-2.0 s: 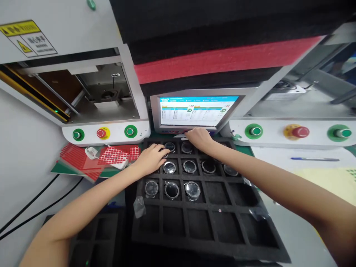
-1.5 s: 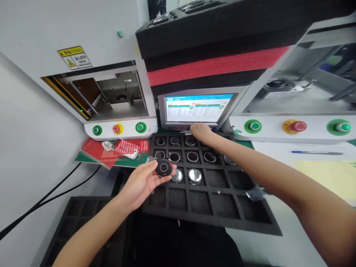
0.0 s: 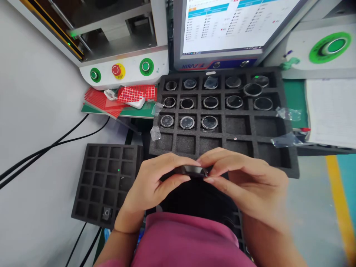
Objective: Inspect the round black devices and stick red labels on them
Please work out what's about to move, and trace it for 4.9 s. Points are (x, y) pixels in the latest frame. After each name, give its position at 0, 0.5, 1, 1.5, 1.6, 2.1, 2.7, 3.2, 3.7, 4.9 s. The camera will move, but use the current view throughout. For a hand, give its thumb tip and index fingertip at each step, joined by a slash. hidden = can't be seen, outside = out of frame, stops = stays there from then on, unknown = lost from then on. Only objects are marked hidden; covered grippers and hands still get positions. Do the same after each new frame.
round black smartwatch body: (193, 171) (182, 165) (160, 140) (200, 146) (205, 147) (214, 149) (213, 144) (234, 118) (237, 122) (237, 122)
round black smartwatch body: (253, 90) (253, 90) (253, 90) (253, 90) (253, 90) (253, 90) (253, 90) (253, 90) (251, 80) (216, 161)
clear protective film: (285, 140) (285, 140) (285, 140) (302, 136) (295, 141) (229, 141) (220, 141) hidden hidden hidden
small red label: hidden hidden hidden (354, 124) (348, 129) (250, 124) (311, 129) outside outside hidden
left hand: (194, 174)/(207, 165) (189, 164)/(200, 159) (176, 137)/(176, 133) (218, 139)/(215, 144) (219, 139)/(220, 146) (201, 134)/(224, 145) (223, 143)/(218, 143) (240, 120)/(235, 126) (256, 88)/(256, 77) (219, 165)/(225, 157)
right hand: (202, 175)/(209, 180) (203, 166)/(206, 171) (268, 151)/(269, 152) (307, 133)/(339, 131) (302, 139)/(342, 133) (236, 146)/(249, 129) (277, 141)/(309, 134) (349, 149)/outside outside (228, 169)/(259, 157)

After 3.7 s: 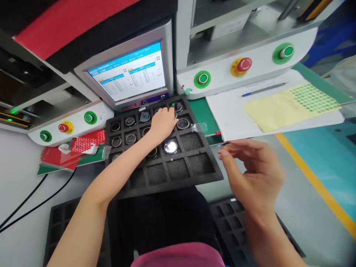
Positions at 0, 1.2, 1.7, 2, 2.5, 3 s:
round black smartwatch body: (171, 113) (136, 207) (133, 208) (136, 204) (138, 183) (145, 186)
clear protective film: (199, 127) (199, 127) (199, 127) (199, 127) (200, 129) (148, 190)
small red label: (228, 142) hidden hidden hidden (213, 114) (149, 159)
small red label: hidden hidden hidden hidden (208, 122) (148, 172)
left hand: (175, 119)/(173, 111) (139, 211)/(140, 203) (136, 214)/(137, 204) (136, 203)/(139, 196) (136, 183)/(141, 180) (132, 180)/(153, 183)
right hand: (221, 151)/(229, 145) (148, 211)/(144, 205) (143, 211)/(136, 208) (148, 212)/(144, 218) (200, 127)/(216, 114) (146, 190)/(155, 161)

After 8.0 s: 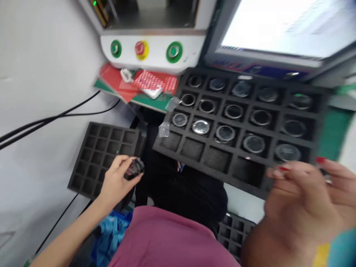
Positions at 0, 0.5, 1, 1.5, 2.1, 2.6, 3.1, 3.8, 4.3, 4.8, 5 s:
round black smartwatch body: (131, 171) (175, 143) (228, 110) (230, 114) (234, 107) hidden hidden (240, 110) (228, 112) (251, 145) (249, 162)
round black smartwatch body: (138, 165) (275, 117) (272, 120) (258, 120) (265, 111) (252, 113) stops
clear protective film: hidden hidden (273, 119) (259, 119) (270, 110) (338, 124) outside (328, 128) stops
clear protective film: hidden hidden (227, 110) (229, 114) (235, 106) (250, 119) (284, 145) (326, 148) stops
small red label: hidden outside hidden hidden hidden outside outside outside outside outside (338, 166)
small red label: hidden outside hidden hidden hidden outside outside (352, 144) outside (297, 172) (277, 172)
left hand: (138, 170)/(137, 161) (255, 127)/(255, 115) (230, 116)/(222, 105) (225, 113)/(225, 104) (227, 104)/(237, 95) (259, 116)/(251, 102) (291, 140)/(279, 127) (222, 119)/(225, 113) (224, 116)/(234, 105) (286, 147)/(264, 145) (275, 167)/(270, 164)

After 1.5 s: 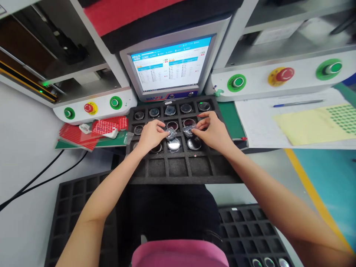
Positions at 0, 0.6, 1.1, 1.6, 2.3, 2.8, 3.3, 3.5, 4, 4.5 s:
round black smartwatch body: (170, 134) (166, 131) hidden hidden (168, 133) (169, 133) (166, 161) (162, 175) (158, 183) (173, 174)
round black smartwatch body: (189, 131) (186, 126) (182, 129) stops
clear protective film: (189, 131) (188, 124) (228, 117) (224, 119) stops
clear protective film: (171, 133) (167, 130) (176, 136) (195, 148) (230, 135) stops
small red label: hidden hidden (236, 101) (249, 93) (243, 118) (269, 114) (213, 153) (203, 157) (203, 162) (202, 178)
small red label: hidden hidden (232, 110) (241, 99) (237, 127) (258, 119) (195, 167) (186, 172) (185, 179) (185, 187)
left hand: (168, 134)/(165, 129) (163, 130)/(164, 123) (178, 134)/(173, 125) (194, 144)/(187, 138) (161, 143)/(161, 138) (168, 137)/(170, 127) (177, 157)/(174, 157) (171, 173)/(172, 171) (169, 182)/(171, 180) (167, 178)/(180, 162)
right hand: (192, 130)/(198, 118) (193, 123)/(198, 107) (226, 116)/(236, 104) (221, 116)/(240, 101) (230, 132)/(244, 121) (243, 129)/(267, 119) (196, 165)/(215, 156) (185, 170)/(203, 160) (182, 175)/(200, 164) (183, 185)/(203, 180)

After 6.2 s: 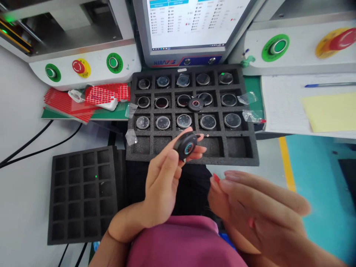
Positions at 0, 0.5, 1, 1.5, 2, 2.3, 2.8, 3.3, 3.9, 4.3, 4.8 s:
round black smartwatch body: (186, 145) (178, 139) (185, 128) (186, 130) (183, 136) (191, 138) (210, 151) (209, 153) (208, 151) (210, 146) (212, 157)
small red label: (240, 140) (255, 125) (263, 117) (312, 108) (278, 159) (280, 162) hidden hidden hidden (208, 152) (208, 157)
left hand: (177, 146)/(198, 133) (165, 140)/(182, 132) (172, 127)/(186, 123) (177, 128)/(187, 124) (172, 134)/(185, 128) (188, 139)/(194, 125) (218, 163)/(217, 130) (216, 167)/(219, 134) (217, 166)/(217, 131) (210, 154)/(217, 136) (221, 169)/(219, 160)

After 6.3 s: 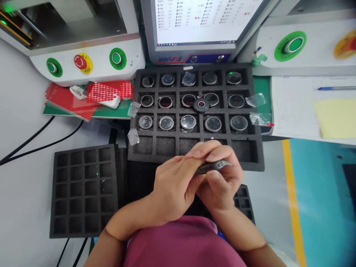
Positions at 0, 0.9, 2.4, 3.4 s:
clear sheet of red labels: (108, 91) (108, 91) (107, 103) (107, 103)
left hand: (209, 175)/(209, 163) (169, 88)/(171, 91) (79, 94)/(74, 95) (76, 94)/(70, 97)
right hand: (207, 168)/(206, 166) (219, 153)/(223, 142) (94, 91)/(89, 88) (94, 88)/(97, 89)

